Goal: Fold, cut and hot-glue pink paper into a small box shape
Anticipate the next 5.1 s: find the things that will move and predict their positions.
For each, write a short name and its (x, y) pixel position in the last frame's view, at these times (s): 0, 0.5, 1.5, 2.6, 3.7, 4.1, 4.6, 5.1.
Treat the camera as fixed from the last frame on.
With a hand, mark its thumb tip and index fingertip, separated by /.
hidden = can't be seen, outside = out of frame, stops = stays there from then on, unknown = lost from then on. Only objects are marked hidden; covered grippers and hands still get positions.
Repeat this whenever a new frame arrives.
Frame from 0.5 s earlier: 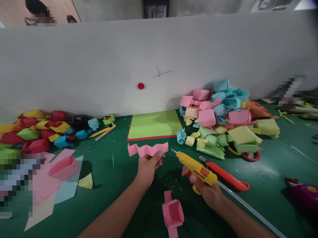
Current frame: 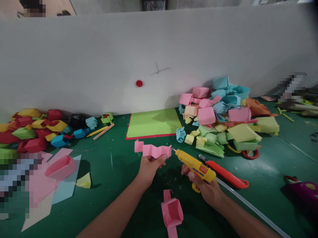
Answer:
right hand: (189, 173)/(185, 174) (189, 173)/(185, 175) (186, 173)/(188, 181) (185, 175)/(189, 182) (185, 176)/(190, 183) (184, 177)/(189, 183) stops

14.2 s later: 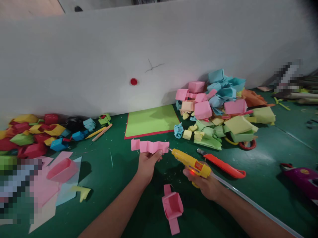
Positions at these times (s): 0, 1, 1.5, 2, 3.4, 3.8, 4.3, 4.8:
yellow hot glue gun: (192, 163) (191, 165) (196, 163) hidden (195, 162) (194, 162) (195, 163) (203, 163)

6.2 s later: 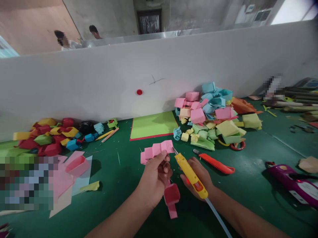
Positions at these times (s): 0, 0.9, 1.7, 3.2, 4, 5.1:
pink zigzag-folded paper strip: (157, 150) (152, 148) outside (193, 207) (180, 193) (177, 189)
yellow hot glue gun: (191, 175) (200, 166) (203, 162) (202, 175) stops
left hand: (169, 152)/(165, 157) (165, 151)/(161, 156) (163, 205)/(174, 202) (177, 202)/(181, 204) (176, 209)/(171, 190) (170, 205)/(173, 190)
right hand: (181, 173)/(185, 175) (190, 171)/(185, 170) (197, 167)/(198, 167) (186, 199)/(184, 193) (190, 199)/(177, 194) (190, 195)/(181, 198)

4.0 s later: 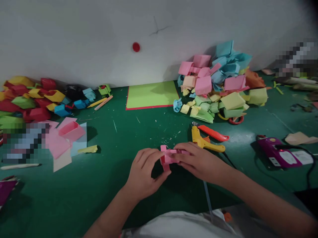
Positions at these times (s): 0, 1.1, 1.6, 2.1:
pink zigzag-folded paper strip: (172, 156) (170, 154) (173, 151) (175, 149)
left hand: (168, 168)/(165, 154) (162, 165)/(167, 154) (161, 165)/(167, 157) (163, 163)/(165, 157)
right hand: (182, 161)/(170, 157) (181, 158)/(172, 160) (181, 159)/(169, 157) (187, 153)/(175, 154)

